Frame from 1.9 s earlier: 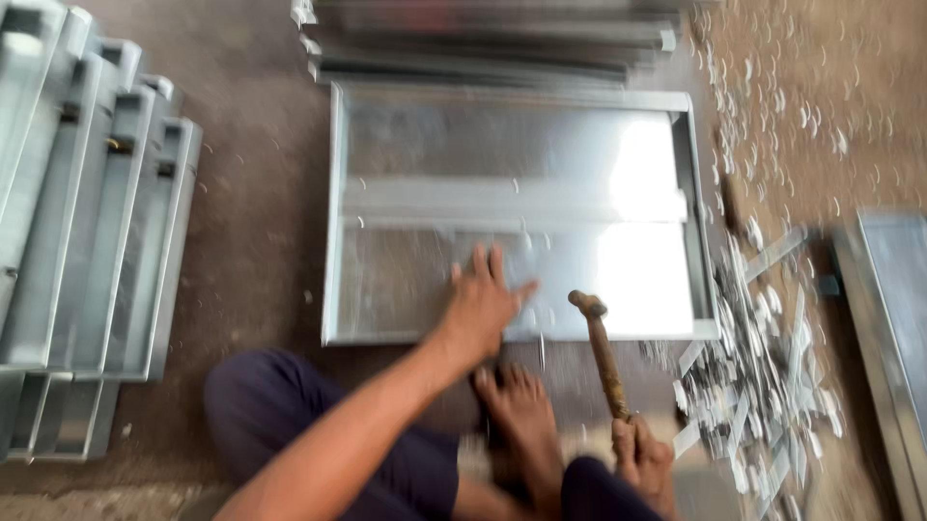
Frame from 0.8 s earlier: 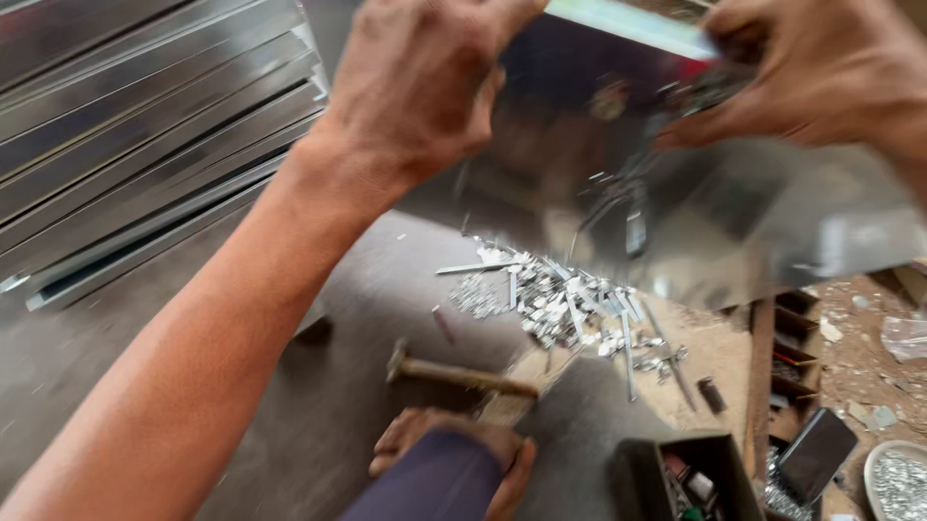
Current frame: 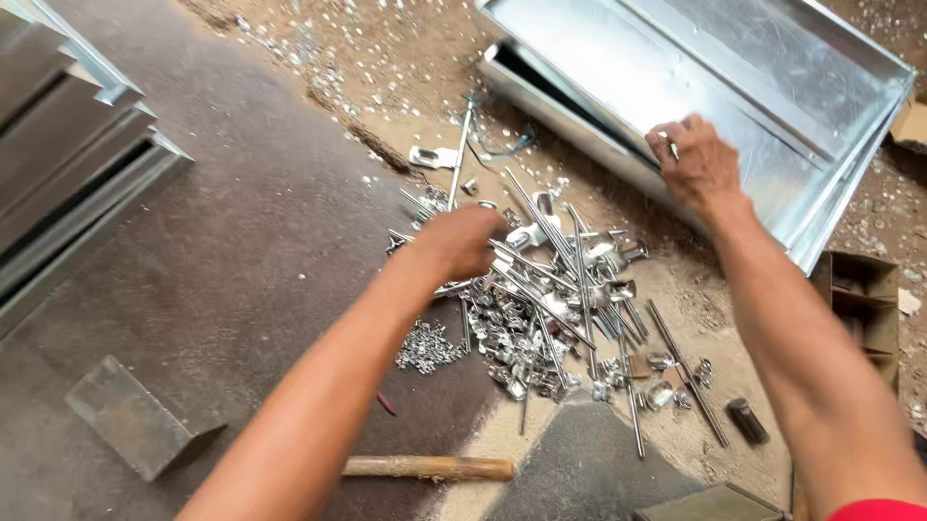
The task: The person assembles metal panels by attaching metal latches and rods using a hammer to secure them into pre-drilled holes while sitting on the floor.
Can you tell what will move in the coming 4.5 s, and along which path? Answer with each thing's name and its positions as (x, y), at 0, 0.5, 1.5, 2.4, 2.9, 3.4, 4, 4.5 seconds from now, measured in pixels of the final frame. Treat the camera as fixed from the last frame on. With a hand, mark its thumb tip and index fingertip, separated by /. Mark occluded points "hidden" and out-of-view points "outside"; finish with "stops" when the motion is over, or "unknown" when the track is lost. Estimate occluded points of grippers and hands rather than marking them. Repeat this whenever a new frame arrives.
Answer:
ribbed metal panel with latch: (710, 101) (722, 106) (606, 146) stops
plain metal panel with holes: hidden hidden outside hidden outside outside (89, 446) (154, 401)
left hand: (483, 251)/(508, 236) (431, 233)/(441, 219) (159, 469)/(168, 429) outside outside outside outside/(182, 506) (245, 495)/(219, 479)
right hand: (656, 149)/(659, 141) (676, 184)/(684, 168) outside unknown

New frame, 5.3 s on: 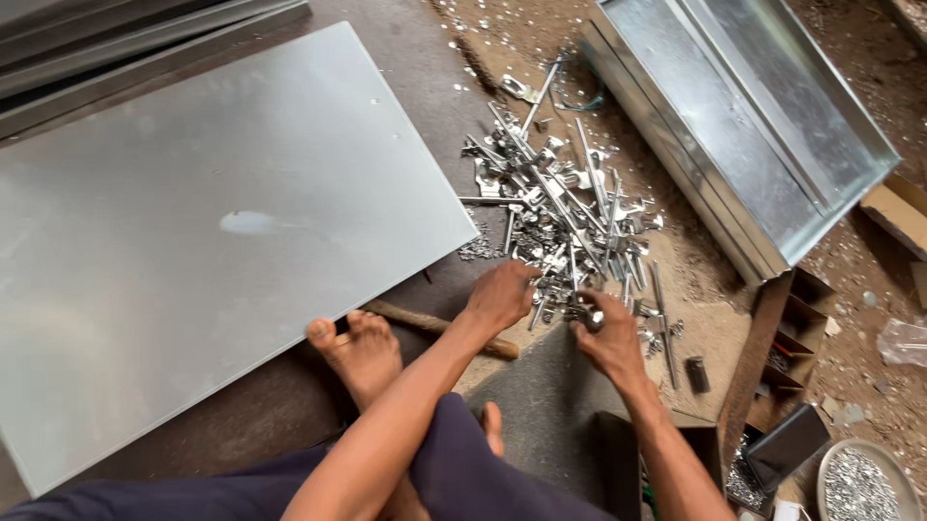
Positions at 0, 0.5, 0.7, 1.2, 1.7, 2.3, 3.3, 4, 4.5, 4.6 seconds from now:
wooden-handled hammer: (435, 326) (435, 326) (397, 318) (535, 358) (510, 355) (519, 387) stops
small metal latch staple: hidden hidden hidden hidden hidden hidden hidden (231, 276) (213, 276) (213, 276)
left hand: (523, 287)/(542, 276) (527, 269)/(523, 277) (482, 288)/(477, 287) (446, 311)/(456, 304) (468, 316)/(461, 307) (517, 301)/(515, 291) (441, 299)/(454, 317) (263, 277)/(246, 272) (47, 365)/outside (41, 363)/(38, 384)
right hand: (578, 318)/(582, 298) (504, 356)/(506, 333) (464, 353)/(465, 331) (550, 404)/(557, 381) (528, 399)/(530, 376) (548, 384)/(556, 375) (520, 286)/(525, 281) (525, 181)/(529, 158) (564, 211)/(556, 154) (560, 210)/(550, 165)

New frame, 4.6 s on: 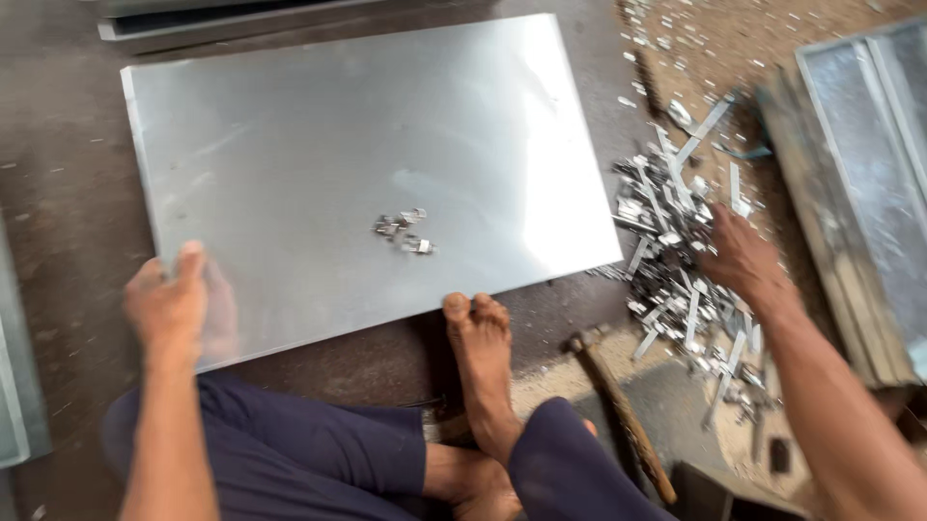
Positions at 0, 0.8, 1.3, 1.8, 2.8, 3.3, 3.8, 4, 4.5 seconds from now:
latch rod with hasp: hidden (518, 233) (534, 263) (550, 247) (461, 339) (478, 299) (439, 243) (446, 261) (431, 293)
small metal rod bracket: (417, 245) (417, 245) (436, 244) (414, 254) (464, 367) (469, 327) (424, 263) (429, 281) (442, 313)
small metal rod bracket: (410, 217) (410, 217) (410, 217) (410, 217) (432, 214) (477, 275) (446, 226) (454, 244) (414, 269)
left hand: (192, 246)/(180, 262) (518, 258)/(527, 235) (426, 251)/(424, 236) (399, 266)/(405, 249) (429, 231)/(438, 219) (414, 244)/(422, 193) (440, 290)/(435, 268) (428, 373)/(428, 361) (421, 326)/(417, 312)
right hand: (706, 251)/(712, 199) (527, 244)/(525, 204) (544, 274)/(549, 272) (548, 284)/(534, 284) (494, 326)/(499, 354) (514, 301)/(502, 325) (474, 268)/(452, 264) (477, 283)/(461, 282) (465, 310)/(449, 281)

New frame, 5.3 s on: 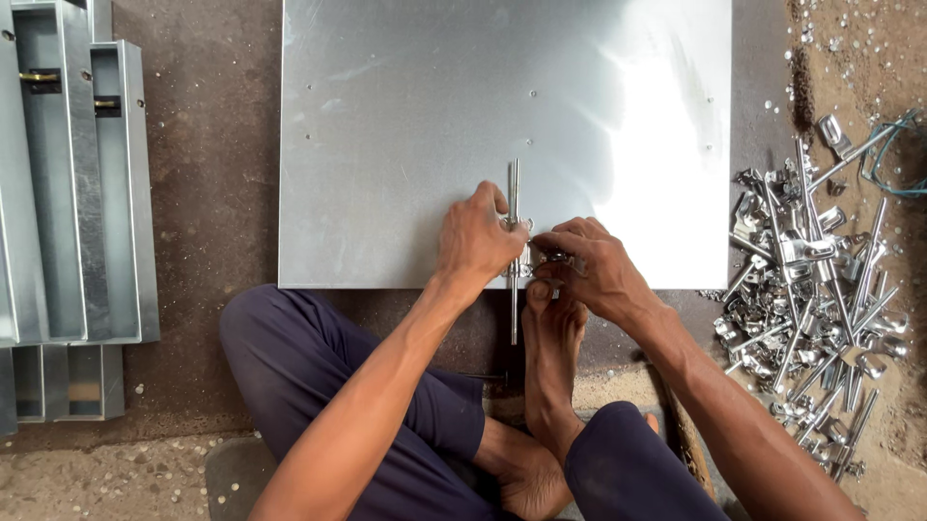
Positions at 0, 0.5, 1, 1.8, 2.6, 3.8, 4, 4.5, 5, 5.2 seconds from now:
small metal rod bracket: (516, 226) (512, 168) (515, 173) (500, 182) (495, 185) (491, 186) (489, 187) (486, 188) (501, 184) (498, 179)
short red marking pencil: hidden hidden (637, 300) (543, 279) (504, 281) (532, 174) (506, 182) (504, 185) (586, 249) (587, 252)
left hand: (517, 228)/(499, 210) (502, 190)/(477, 149) (516, 266)/(511, 149) (512, 266)/(509, 162) (509, 264)/(508, 163) (511, 260)/(509, 166) (508, 258)/(509, 166) (509, 259)/(508, 165) (509, 263)/(510, 158) (514, 244)/(506, 190)
right hand: (550, 272)/(537, 240) (605, 318)/(609, 305) (647, 313)/(669, 309) (536, 285)/(535, 269) (504, 297)/(496, 272) (526, 174)/(526, 168) (507, 190)/(504, 177) (507, 193)/(501, 179) (595, 253)/(577, 258) (548, 273)/(533, 269)

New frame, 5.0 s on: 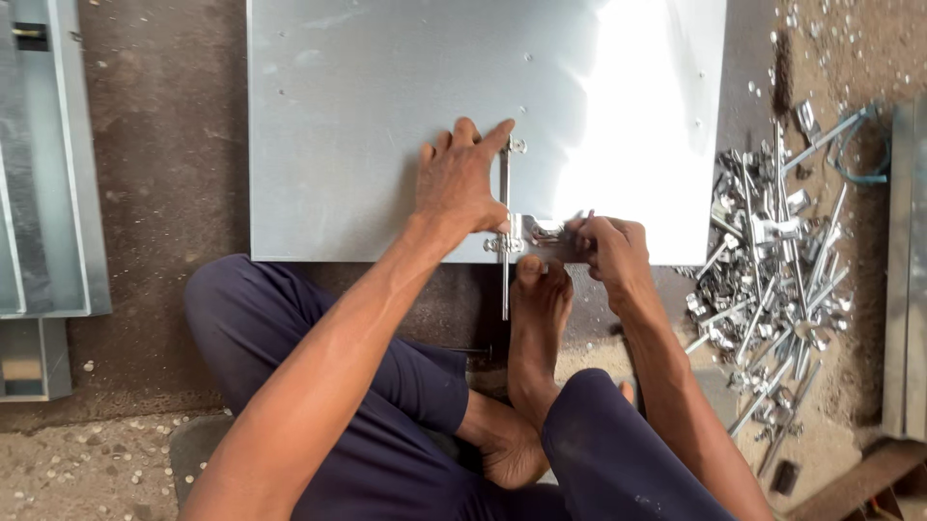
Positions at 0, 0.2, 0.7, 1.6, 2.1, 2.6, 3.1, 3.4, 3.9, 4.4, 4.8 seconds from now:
plain metal panel with holes: (485, 109) (485, 109) (485, 109) (485, 109) (485, 109) (485, 109) (485, 109) (485, 109) (504, 103) (519, 102) (522, 107)
latch rod with hasp: (505, 229) (512, 228) (506, 227) (501, 216) (500, 211) (502, 211) (458, 235) (427, 296) stops
small metal rod bracket: (511, 146) (513, 139) (513, 139) (513, 139) (513, 139) (513, 139) (486, 256) (475, 305) stops
small metal latch staple: hidden hidden hidden (548, 224) (548, 224) (548, 223) (554, 228) (609, 295) (617, 297) stops
short red marking pencil: (582, 223) (583, 226) (584, 235) (569, 242) (565, 227) (590, 233) (574, 248) (583, 276) (603, 274) hidden hidden
left hand: (503, 233)/(512, 120) (512, 213)/(507, 154) (515, 226)/(486, 208) (539, 244)/(538, 219) (535, 240)/(537, 218) (538, 241)/(539, 213) (490, 258)/(516, 218) (447, 318)/(474, 286) (402, 229)/(411, 247) (427, 253)/(425, 277) (432, 265)/(438, 270)
right hand: (591, 228)/(570, 232) (549, 246)/(531, 241) (592, 243)/(572, 242) (563, 247)/(566, 231) (560, 234)/(566, 220) (573, 243)/(580, 233) (566, 254)/(577, 235) (611, 302)/(621, 291) (656, 245)/(652, 247) (666, 234)/(664, 241) (655, 244)/(657, 244)

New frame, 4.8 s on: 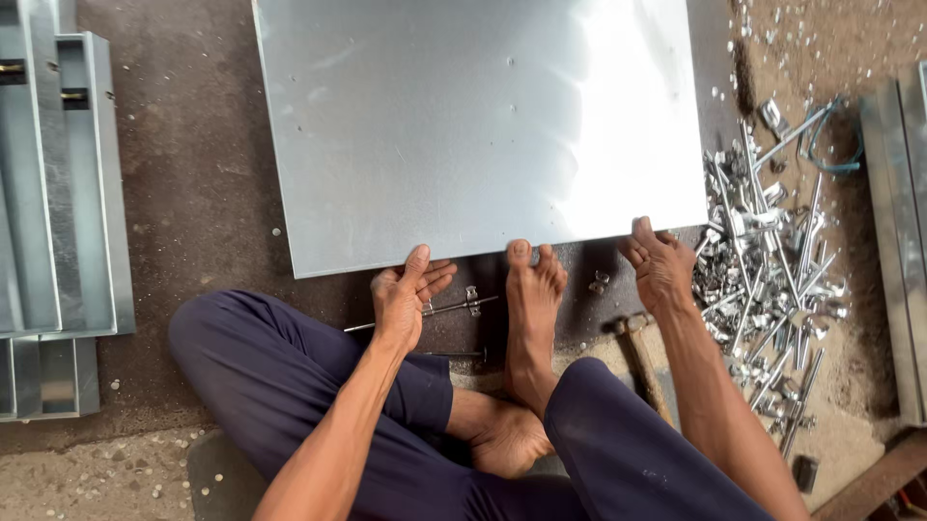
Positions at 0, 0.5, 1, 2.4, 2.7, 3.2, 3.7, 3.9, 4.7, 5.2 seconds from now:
wooden-handled hammer: (642, 368) (658, 365) (612, 300) (590, 266) (582, 266) (570, 265) (626, 250) (698, 242) (620, 244) (755, 294)
dark steel punch: (456, 355) (443, 215) (501, 201) (521, 198) (519, 204) (504, 211) (543, 168) (536, 172) (522, 152) (541, 180)
left hand: (430, 260)/(436, 267) (473, 242)/(473, 234) (510, 213)/(508, 197) (530, 221)/(525, 203) (530, 219)/(524, 202) (508, 207)/(509, 203) (547, 182)/(548, 173) (543, 185)/(542, 176) (551, 177)/(558, 175) (551, 193)/(552, 182)
right hand: (637, 227)/(641, 230) (659, 400)/(685, 399) (645, 361)/(639, 342) (632, 319)/(632, 337) (630, 324)/(629, 337) (621, 321)/(622, 334) (648, 312)/(645, 340) (690, 325)/(674, 341) (650, 310)/(644, 336) (692, 343)/(677, 341)

